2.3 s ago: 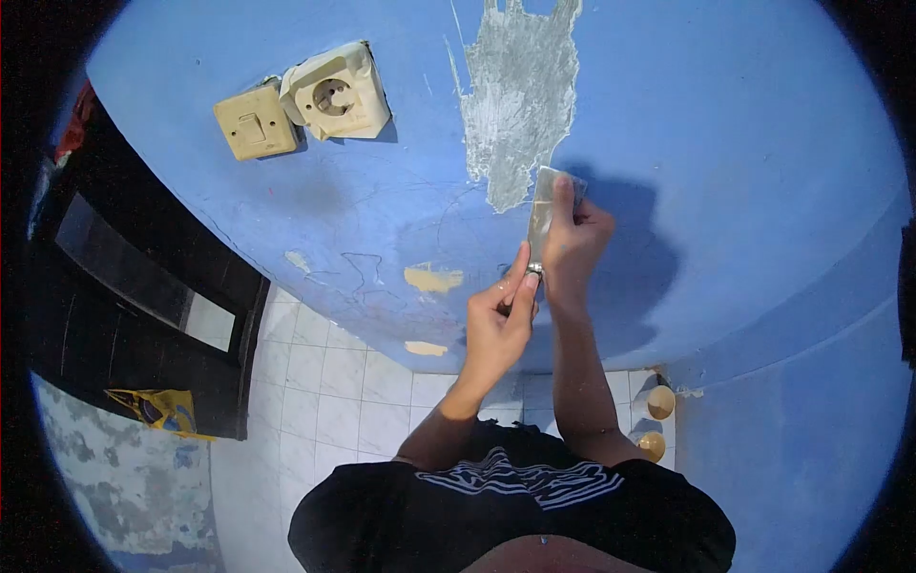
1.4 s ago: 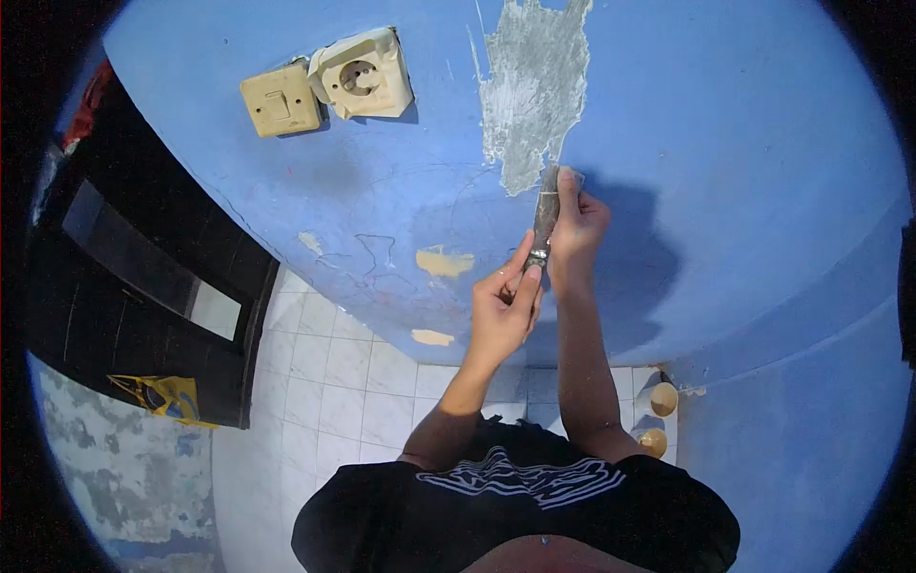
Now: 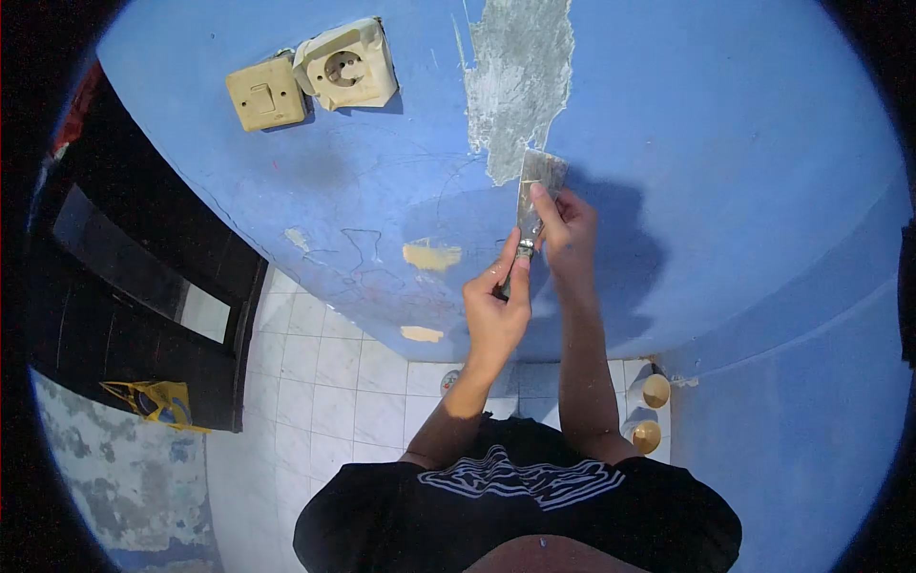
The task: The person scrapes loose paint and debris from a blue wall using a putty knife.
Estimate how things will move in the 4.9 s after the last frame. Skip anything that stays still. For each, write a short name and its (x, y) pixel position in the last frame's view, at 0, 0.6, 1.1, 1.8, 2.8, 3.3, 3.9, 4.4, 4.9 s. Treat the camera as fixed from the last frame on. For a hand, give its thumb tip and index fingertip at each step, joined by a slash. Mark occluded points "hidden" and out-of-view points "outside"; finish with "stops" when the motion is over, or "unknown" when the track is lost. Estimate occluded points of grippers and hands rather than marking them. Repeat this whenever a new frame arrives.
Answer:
metal putty knife with dark handle: (530, 228) (534, 223) (531, 227) (523, 223) (529, 228) (531, 222) (535, 211) (534, 222) (537, 202)
left hand: (524, 262)/(514, 234) (530, 261)/(522, 229) (530, 261)/(518, 227) (521, 259)/(512, 227) (526, 263)/(516, 230) (529, 257)/(517, 225) (535, 248)/(524, 215) (533, 259)/(521, 228) (536, 236)/(524, 205)
right hand: (534, 187)/(527, 204) (545, 167)/(527, 192) (546, 168)/(526, 197) (540, 161)/(519, 189) (544, 165)/(524, 194) (546, 158)/(525, 187) (553, 146)/(532, 177) (550, 160)/(528, 191) (554, 136)/(532, 167)

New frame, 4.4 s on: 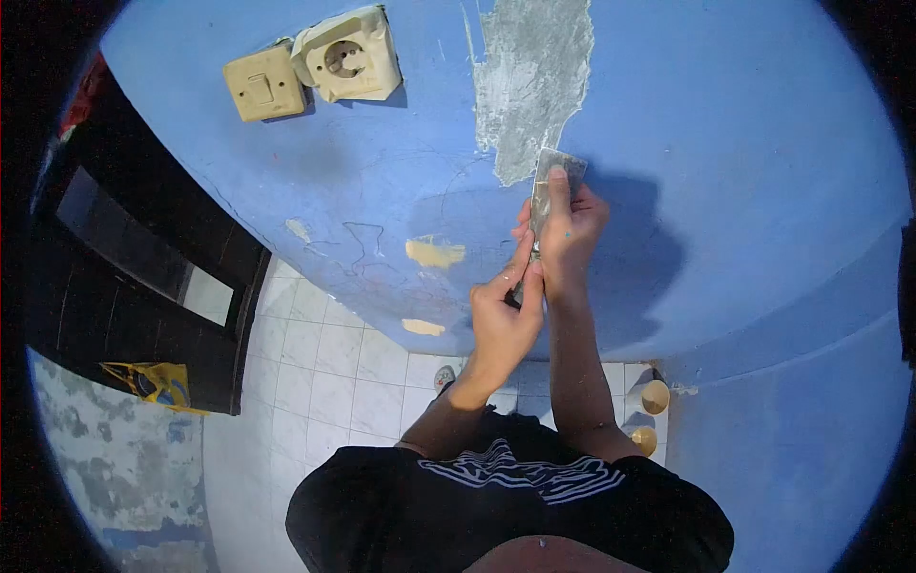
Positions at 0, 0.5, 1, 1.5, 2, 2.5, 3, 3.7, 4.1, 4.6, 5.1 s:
metal putty knife with dark handle: (541, 228) (545, 208) (536, 239) (535, 237) (537, 208) (540, 223) (545, 215) (538, 231) (536, 231) (543, 213) (537, 228)
left hand: (537, 267)/(527, 234) (542, 244)/(532, 209) (533, 275)/(523, 241) (529, 275)/(521, 241) (529, 252)/(524, 213) (533, 264)/(529, 226) (538, 254)/(530, 217) (533, 270)/(526, 237) (531, 264)/(526, 230) (535, 256)/(528, 223) (532, 266)/(525, 232)
right hand: (562, 163)/(536, 195) (567, 139)/(542, 171) (551, 177)/(531, 205) (555, 176)/(532, 203) (558, 146)/(532, 179) (563, 155)/(537, 183) (566, 155)/(539, 183) (556, 169)/(533, 199) (562, 161)/(535, 191) (562, 153)/(536, 185) (558, 162)/(531, 192)

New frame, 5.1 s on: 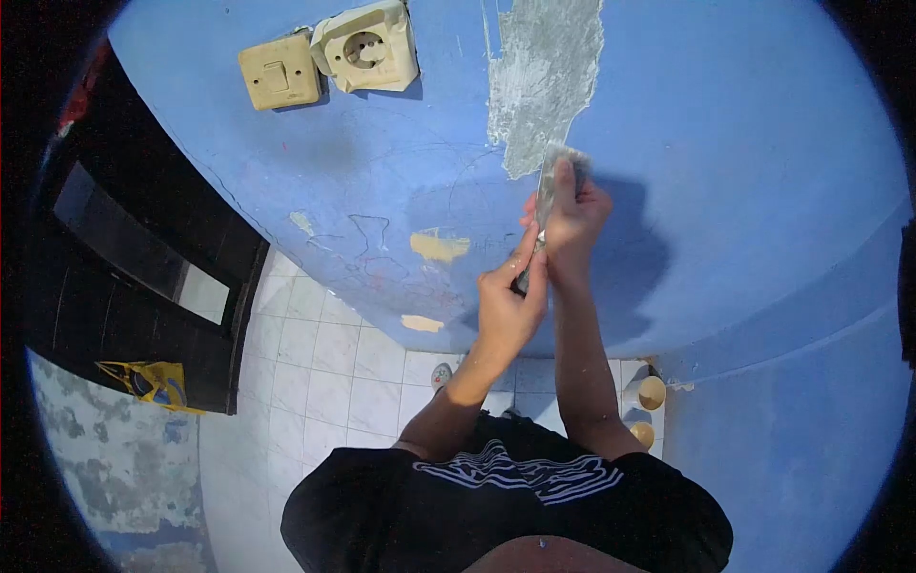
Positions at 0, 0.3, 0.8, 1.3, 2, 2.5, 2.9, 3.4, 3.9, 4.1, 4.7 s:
metal putty knife with dark handle: (545, 219) (557, 201) (572, 189) (587, 170) (594, 165) (579, 195) (502, 230) (520, 201) (496, 219) (508, 200) (546, 135)
left hand: (540, 256)/(534, 223) (553, 238)/(546, 202) (565, 222)/(561, 185) (582, 206)/(575, 168) (592, 205)/(583, 164) (575, 229)/(567, 193) (496, 263)/(487, 235) (510, 238)/(501, 208) (493, 245)/(485, 218) (502, 225)/(491, 196) (535, 178)/(524, 145)
right hand: (567, 156)/(540, 184) (584, 135)/(554, 169) (600, 126)/(571, 151) (613, 102)/(586, 128) (610, 94)/(585, 117) (592, 130)/(572, 150) (567, 374)/(563, 361) (556, 436)/(550, 432) (559, 449)/(552, 446) (560, 454)/(552, 451) (571, 482)/(561, 481)

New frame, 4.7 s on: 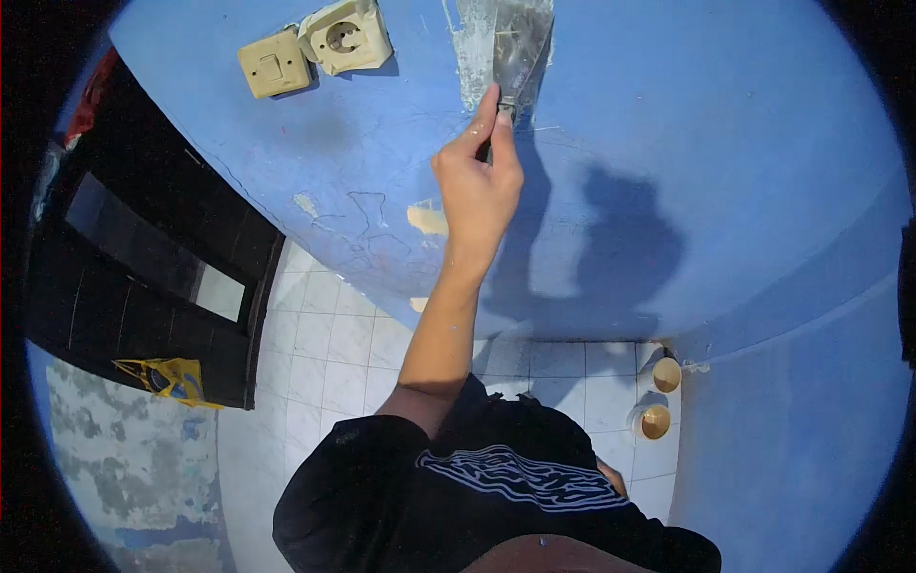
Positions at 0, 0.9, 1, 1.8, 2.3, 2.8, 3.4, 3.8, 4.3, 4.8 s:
metal putty knife with dark handle: (508, 90) (489, 128) (486, 145) (501, 136) (477, 199) (521, 206) (523, 202) (526, 200) (527, 183) (527, 189)
left hand: (501, 129)/(490, 102) (482, 163)/(470, 138) (483, 173)/(472, 147) (501, 169)/(487, 133) (475, 230)/(463, 196) (510, 228)/(513, 203) (518, 225)/(522, 202) (523, 223)/(524, 198) (522, 208)/(525, 182) (526, 218)/(526, 189)
right hand: (580, 461)/(571, 460) (688, 463)/(566, 446) (724, 489)/(560, 560) outside (455, 324)/(439, 320) (536, 149)/(521, 158) (542, 137)/(524, 156) (544, 137)/(528, 156) (548, 118)/(530, 143) (546, 125)/(530, 149)

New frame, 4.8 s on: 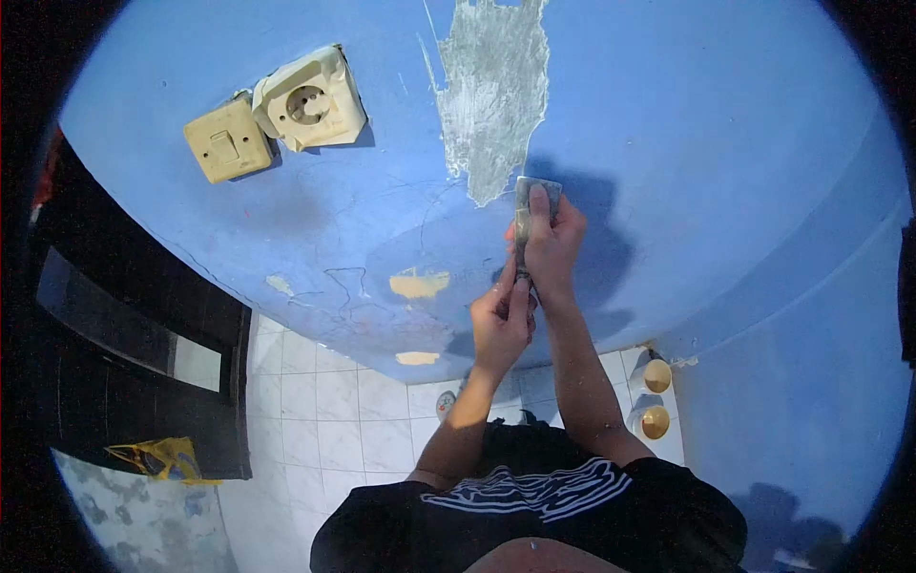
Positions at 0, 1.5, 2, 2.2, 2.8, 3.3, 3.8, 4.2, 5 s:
left hand: (525, 285)/(519, 252) (515, 285)/(513, 258) (512, 304)/(506, 269) (515, 295)/(507, 264) (509, 295)/(504, 268) (504, 288)/(498, 260) stops

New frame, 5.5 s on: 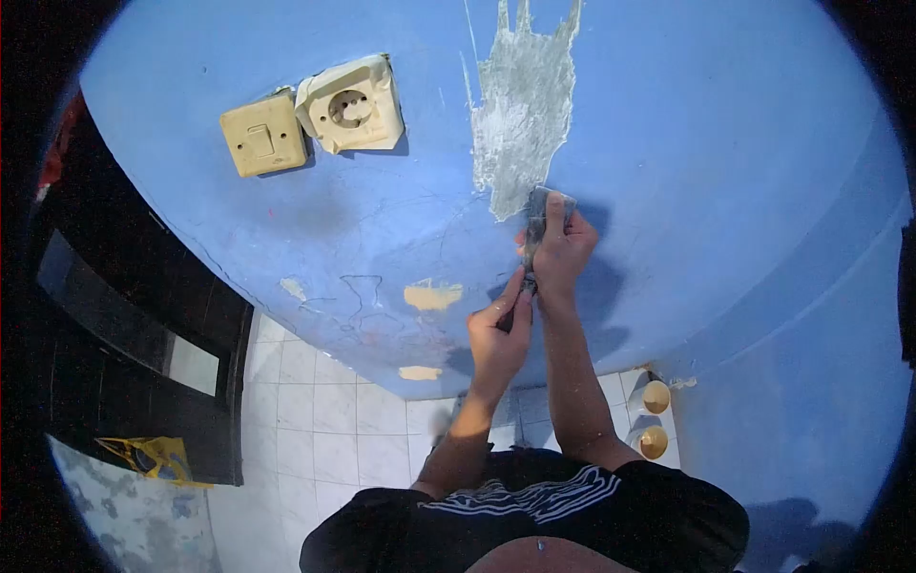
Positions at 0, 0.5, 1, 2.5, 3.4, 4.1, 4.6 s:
right hand: (556, 192)/(532, 216) (553, 195)/(534, 217) (556, 193)/(540, 217) (549, 197)/(537, 220) (544, 211)/(530, 234) stops

